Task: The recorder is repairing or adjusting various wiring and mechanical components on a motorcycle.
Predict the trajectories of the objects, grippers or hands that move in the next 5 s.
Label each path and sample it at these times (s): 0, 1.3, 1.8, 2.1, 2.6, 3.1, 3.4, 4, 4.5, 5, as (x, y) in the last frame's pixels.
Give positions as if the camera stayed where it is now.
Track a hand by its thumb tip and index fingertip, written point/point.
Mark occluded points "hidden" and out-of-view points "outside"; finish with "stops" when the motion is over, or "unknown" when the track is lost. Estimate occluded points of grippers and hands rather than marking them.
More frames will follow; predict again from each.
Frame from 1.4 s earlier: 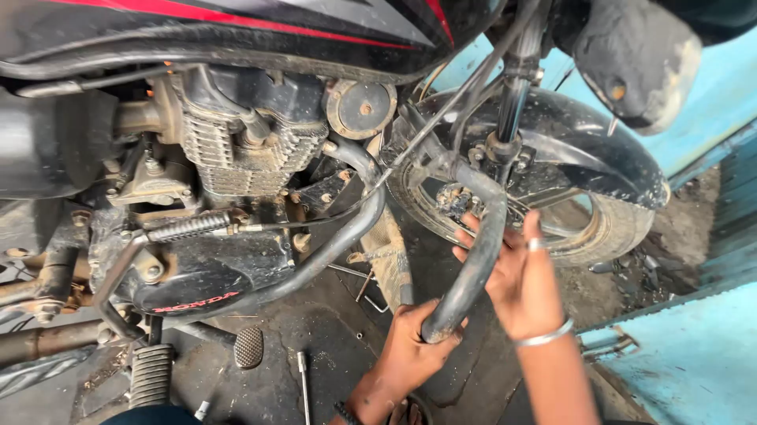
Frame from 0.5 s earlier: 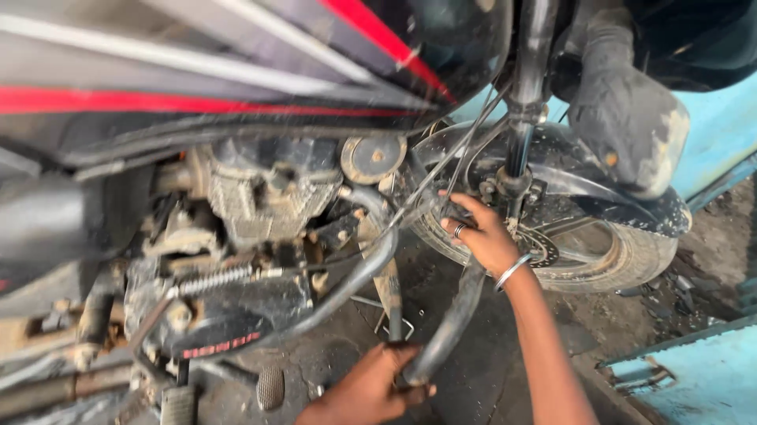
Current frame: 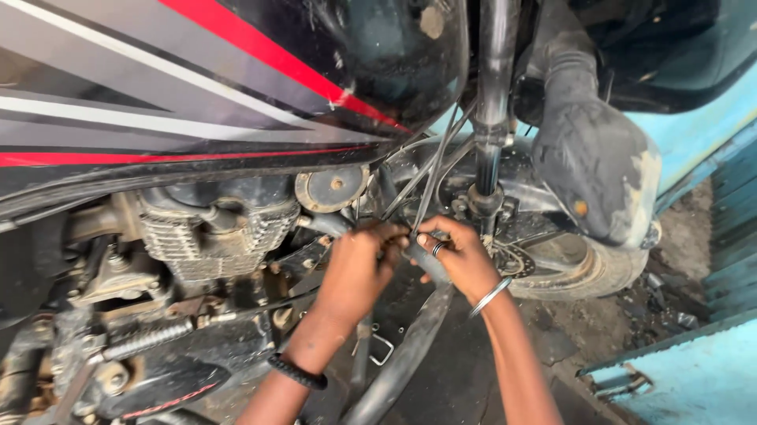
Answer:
curved grey metal crash guard: (431, 316) (425, 315) (429, 314) (428, 313) (436, 316) (424, 320) (426, 316) (423, 316) (415, 304) (412, 306)
left hand: (395, 245)/(405, 228) (398, 249)/(406, 234) (403, 236)/(409, 219) (402, 245)/(404, 225) (405, 244)/(414, 227) (401, 236)/(401, 220) (406, 241)/(407, 221) (406, 245)/(411, 227) (392, 232)/(400, 212) (391, 246)/(403, 220)
right hand: (418, 241)/(416, 235) (418, 243)/(416, 234) (417, 238)/(415, 231) (419, 240)/(415, 234) (421, 239)/(422, 229) (413, 242)/(419, 230) (417, 234)/(415, 229) (414, 235)/(430, 206) (422, 239)/(413, 218) (419, 240)/(408, 214)

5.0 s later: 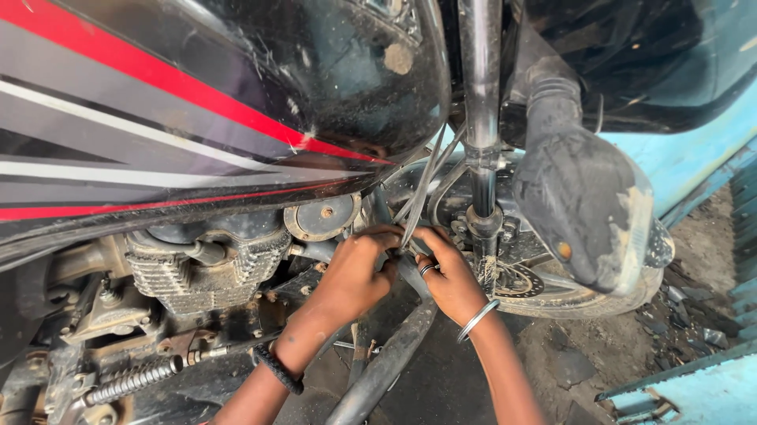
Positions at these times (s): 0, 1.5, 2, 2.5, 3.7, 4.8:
curved grey metal crash guard: (414, 327) (429, 333) (426, 329) (424, 325) (436, 330) (436, 340)
left hand: (390, 268)/(400, 240) (390, 260)/(397, 243) outside outside/(54, 383) (393, 308)/(410, 278) (402, 267)/(411, 255)
right hand: (418, 259)/(406, 233) (407, 262)/(414, 247) (427, 239)/(423, 221) (410, 246)/(407, 230) (433, 255)/(428, 245) (414, 261)/(420, 246)

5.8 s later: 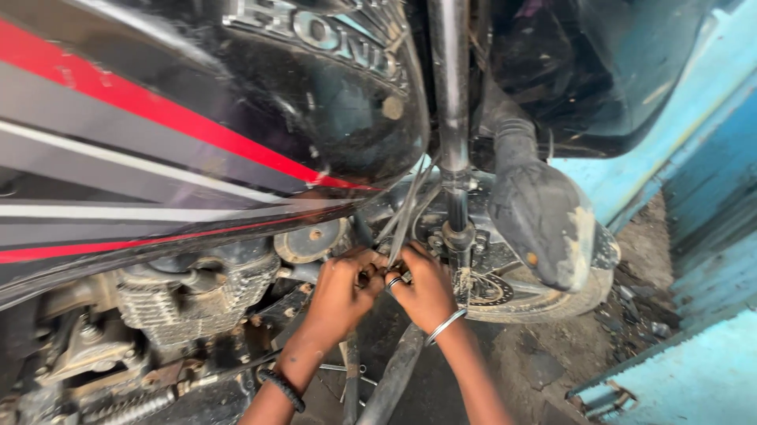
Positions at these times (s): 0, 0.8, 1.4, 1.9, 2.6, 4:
curved grey metal crash guard: (409, 345) (405, 342) (408, 345) (414, 336) (414, 337) (425, 330)
left hand: (379, 278)/(383, 262) (377, 275)/(378, 257) (373, 275)/(382, 259) (375, 268)/(382, 250) (376, 281)/(389, 261) (394, 271)/(395, 259)
right hand: (390, 274)/(394, 258) (394, 271)/(392, 260) (393, 273)/(390, 266) (393, 257)/(388, 248) (403, 266)/(397, 262) (407, 261)/(397, 248)

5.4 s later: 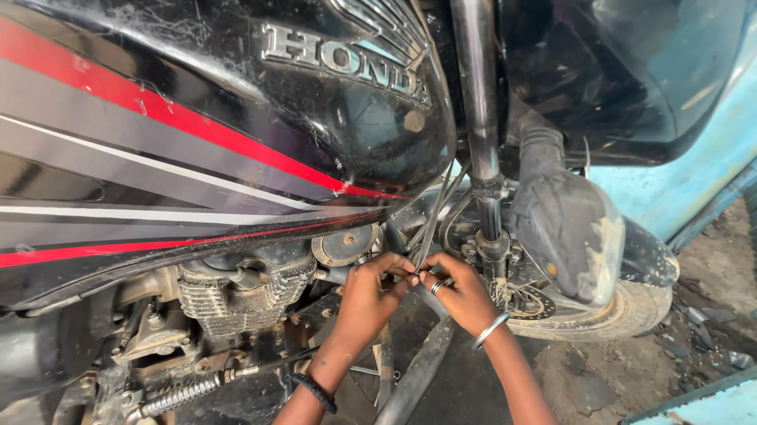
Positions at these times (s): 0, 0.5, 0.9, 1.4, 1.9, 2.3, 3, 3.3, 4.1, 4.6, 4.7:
left hand: (408, 283)/(412, 268) (407, 286)/(410, 269) (402, 296)/(413, 273) (377, 287)/(393, 266) (400, 294)/(416, 270) (398, 289)/(410, 273) (409, 282)/(414, 268) (412, 277)/(411, 264) (414, 285)/(417, 272) (421, 280)/(415, 275) (423, 277)/(415, 275)
right hand: (420, 278)/(421, 272) (417, 281)/(415, 268) (425, 280)/(418, 271) (423, 282)/(420, 273) (424, 292)/(415, 270) (423, 292)/(422, 274) (422, 284)/(425, 269) (421, 281)/(433, 270) (427, 281)/(423, 274) (425, 286)/(435, 279) (424, 288)/(436, 280)

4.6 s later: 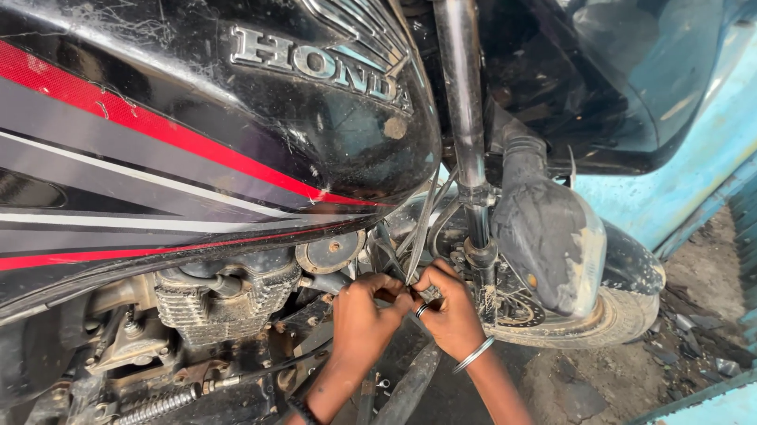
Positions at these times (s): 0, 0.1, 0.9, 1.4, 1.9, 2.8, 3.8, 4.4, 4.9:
curved grey metal crash guard: (423, 364) (423, 365) (416, 355) (416, 358) (413, 349) (417, 354) (410, 346) (423, 372) (420, 381)
left hand: (405, 295)/(400, 289) (408, 291)/(400, 289) (384, 304)/(393, 282) (381, 295)/(386, 276) (344, 306)/(363, 289) (389, 296)/(398, 282) (355, 322)/(373, 296) (391, 306)/(398, 291) (398, 301)/(394, 292)
right hand: (411, 300)/(421, 293) (410, 302)/(422, 295) (407, 295)/(408, 284) (414, 299)/(406, 279) (408, 286)/(410, 282) (413, 293)/(407, 283) (406, 283)/(406, 280) (402, 310)/(409, 297) (395, 325)/(407, 301)

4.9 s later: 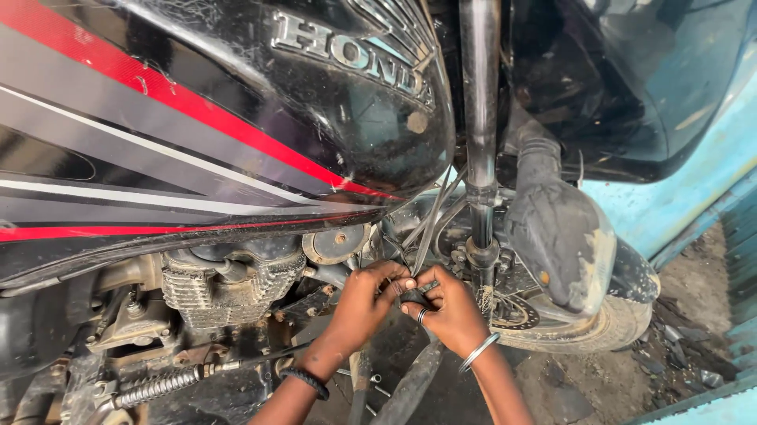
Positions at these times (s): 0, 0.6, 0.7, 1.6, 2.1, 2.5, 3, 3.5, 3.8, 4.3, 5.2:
curved grey metal crash guard: (426, 364) (422, 363) (420, 362) (417, 367) (419, 370) (403, 372) (409, 371) (409, 363) (428, 353) (421, 294) hidden
left hand: (410, 285)/(406, 276) (384, 308)/(404, 284) (387, 309)/(405, 282) (403, 297)/(403, 283) (404, 290)/(420, 270) (405, 299)/(414, 275) (411, 317)/(404, 297) (398, 290)/(384, 280) (461, 311)/(441, 282) (543, 264)/(525, 251) (465, 292)/(460, 279)
right hand: (404, 310)/(417, 287) (409, 318)/(412, 289) (410, 319)/(413, 290) (416, 320)/(421, 272) (417, 318)/(421, 276) (408, 316)/(414, 276) (407, 310)/(414, 271) (416, 312)/(418, 275) (424, 292)/(427, 280) (415, 306)/(421, 276) (548, 365)/(542, 364)

